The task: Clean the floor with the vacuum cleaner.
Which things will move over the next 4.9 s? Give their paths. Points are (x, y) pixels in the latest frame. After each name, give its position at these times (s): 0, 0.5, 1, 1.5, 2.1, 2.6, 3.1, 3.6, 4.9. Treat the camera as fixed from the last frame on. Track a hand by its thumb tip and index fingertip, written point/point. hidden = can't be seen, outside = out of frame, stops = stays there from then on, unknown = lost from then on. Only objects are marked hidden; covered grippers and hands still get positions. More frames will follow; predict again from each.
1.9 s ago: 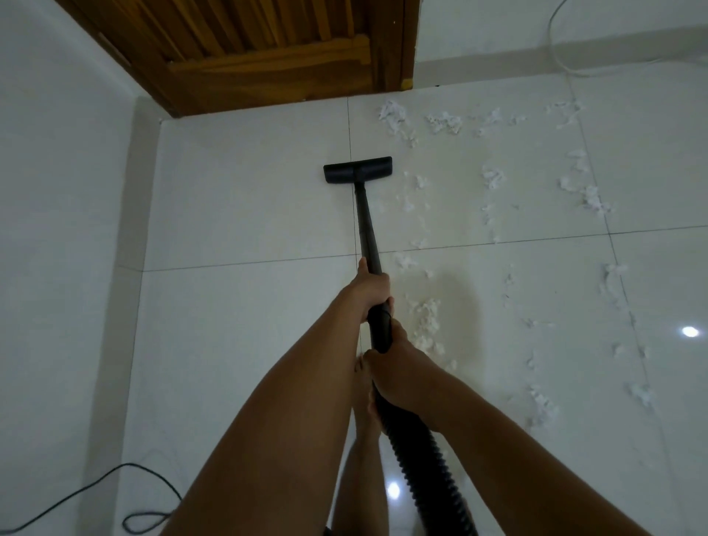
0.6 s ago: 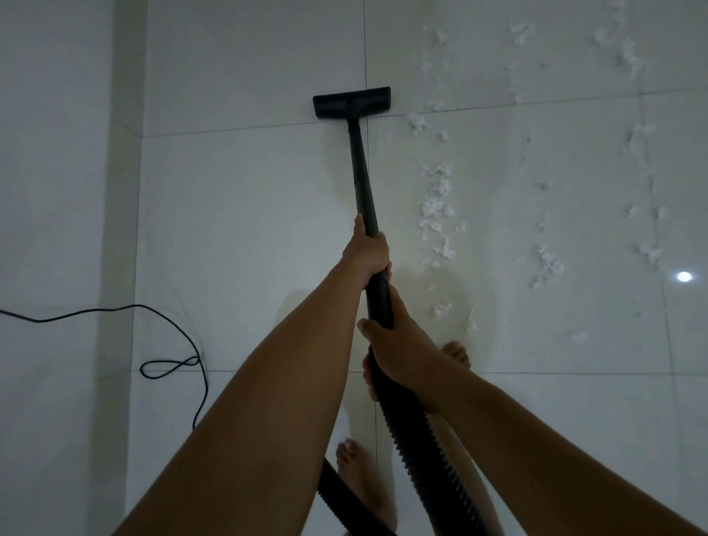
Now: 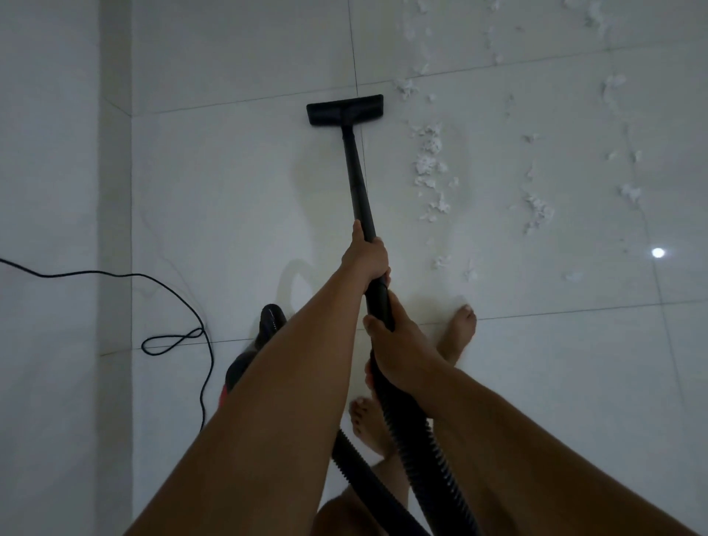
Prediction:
black vacuum wand with floor nozzle and hose: (360, 199) (379, 275) (422, 378) (435, 459) outside outside outside outside (543, 438)
red and black vacuum canister: (241, 370) (241, 370) (271, 414) (287, 444) (299, 499) outside outside outside outside
left hand: (376, 242)/(355, 220) (394, 326)/(370, 298) (430, 414)/(400, 378) (441, 481)/(410, 442) outside/(413, 505) outside outside outside/(483, 530) (542, 472)/(501, 426)
right hand: (366, 318)/(374, 286) (390, 436)/(399, 386) outside/(444, 509) outside outside outside outside outside outside

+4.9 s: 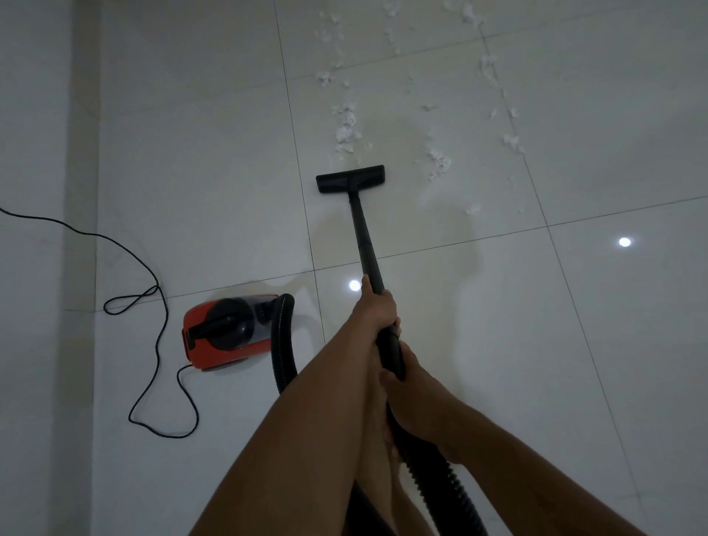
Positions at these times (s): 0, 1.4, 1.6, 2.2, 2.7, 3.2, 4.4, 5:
black vacuum wand with floor nozzle and hose: (366, 249) (374, 184) (371, 181) (360, 153) (348, 119) (345, 87) (347, 60) (350, 68)
red and black vacuum canister: (230, 329) (253, 274) (253, 274) (246, 244) (235, 220) (234, 187) (242, 172) (205, 337)
left hand: (387, 295)/(362, 274) (389, 230)/(369, 216) (387, 228)/(368, 214) (379, 205)/(360, 192) (365, 171)/(347, 161) (364, 145)/(347, 137) (363, 112)/(344, 104) (365, 121)/(348, 113)
right hand: (378, 364)/(383, 333) (394, 272)/(401, 240) (393, 269)/(400, 238) (376, 238)/(386, 213) (356, 194)/(367, 177) (361, 149)/(366, 142) (361, 120)/(365, 115) (365, 130)/(369, 124)

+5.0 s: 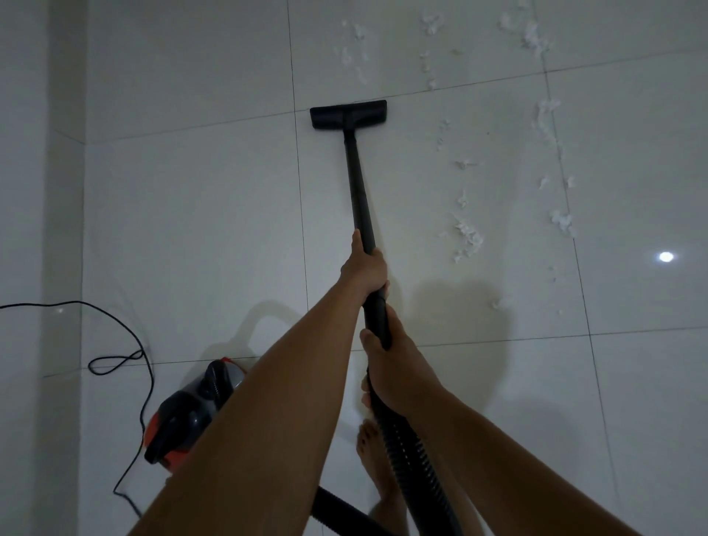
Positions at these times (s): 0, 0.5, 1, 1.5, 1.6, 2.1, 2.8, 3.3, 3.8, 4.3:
black vacuum wand with floor nozzle and hose: (358, 199) (361, 152) (337, 76) (332, 64) (332, 67) (320, 64) outside outside outside outside
left hand: (375, 253)/(355, 230) (377, 210)/(356, 190) (356, 140)/(339, 124) (350, 127)/(334, 112) (351, 133)/(335, 119) (345, 129)/(328, 117) (329, 56)/(314, 46) (332, 28)/(317, 19) (333, 16)/(317, 6) (330, 14)/(314, 5)
right hand: (365, 329)/(374, 300) (368, 273)/(375, 242) (336, 181)/(347, 158) (330, 160)/(341, 145) (331, 169)/(343, 150) (318, 158)/(336, 140) (302, 59)/(316, 52) (308, 35)/(325, 29) (311, 20)/(323, 17) (304, 9)/(319, 7)

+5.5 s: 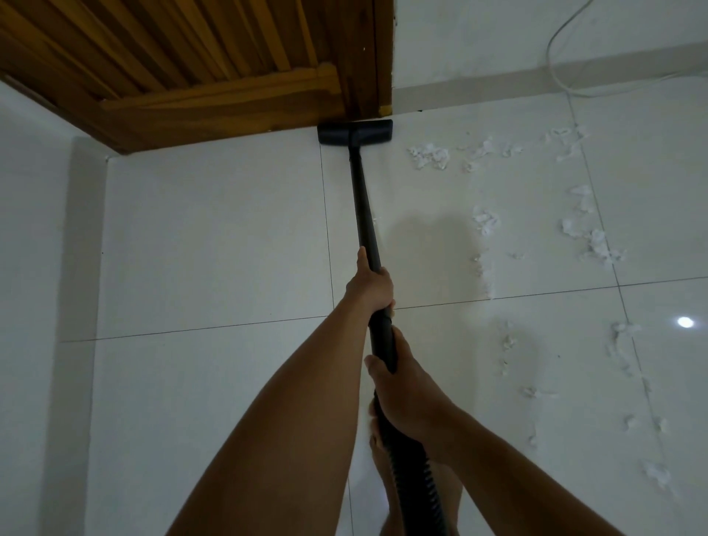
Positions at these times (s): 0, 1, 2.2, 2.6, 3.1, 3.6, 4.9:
black vacuum wand with floor nozzle and hose: (365, 219) (380, 281) (377, 227) (369, 183) (377, 184) (417, 253) (460, 293)
left hand: (382, 272)/(361, 247) (405, 334)/(377, 303) (398, 292)/(372, 256) (390, 248)/(365, 219) (397, 249)/(372, 217) (437, 321)/(406, 279) (468, 349)/(434, 302)
right hand: (372, 352)/(381, 322) (401, 463)/(404, 410) (398, 377)/(396, 351) (383, 316)/(384, 290) (394, 316)/(396, 290) (450, 426)/(443, 389) (496, 480)/(476, 441)

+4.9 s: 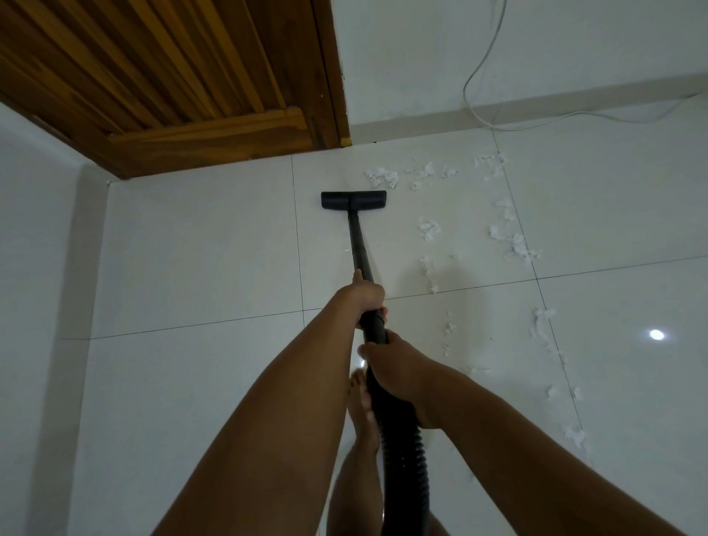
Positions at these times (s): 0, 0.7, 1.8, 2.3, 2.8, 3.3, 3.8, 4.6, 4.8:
black vacuum wand with floor nozzle and hose: (360, 254) (359, 345) (397, 520) outside outside outside outside outside outside
left hand: (375, 299)/(357, 272) (378, 377)/(359, 352) outside/(386, 501) outside outside outside outside outside outside
right hand: (365, 355)/(361, 341) (362, 475)/(368, 435) outside outside outside outside outside outside outside

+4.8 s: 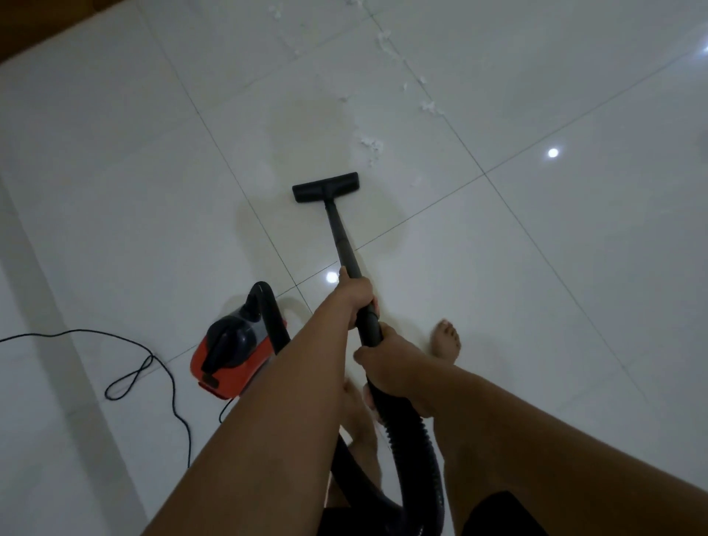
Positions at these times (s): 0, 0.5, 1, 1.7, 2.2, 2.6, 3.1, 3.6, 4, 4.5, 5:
black vacuum wand with floor nozzle and hose: (344, 249) (376, 254) (428, 226) (435, 184) (411, 130) (407, 107) (427, 121) (427, 119) (428, 117) (424, 112) (385, 76)
red and black vacuum canister: (234, 348) (234, 348) (234, 348) (268, 334) (285, 285) (317, 222) (293, 288) (269, 320) (251, 334) stops
left hand: (364, 289)/(345, 268) (396, 296)/(376, 272) (442, 266)/(416, 249) (451, 225)/(422, 210) (431, 169)/(403, 160) (427, 146)/(400, 141) (447, 160)/(417, 154) (445, 156)/(417, 154) (449, 155)/(418, 151) (446, 150)/(416, 147) (408, 118)/(383, 115)
right hand: (360, 354)/(362, 333) (394, 360)/(397, 342) (468, 331)/(458, 304) (478, 267)/(471, 251) (456, 195)/(448, 182) (452, 163)/(448, 154) (481, 181)/(473, 165) (484, 177)/(473, 161) (483, 175)/(473, 164) (484, 172)/(472, 155) (437, 131)/(432, 119)

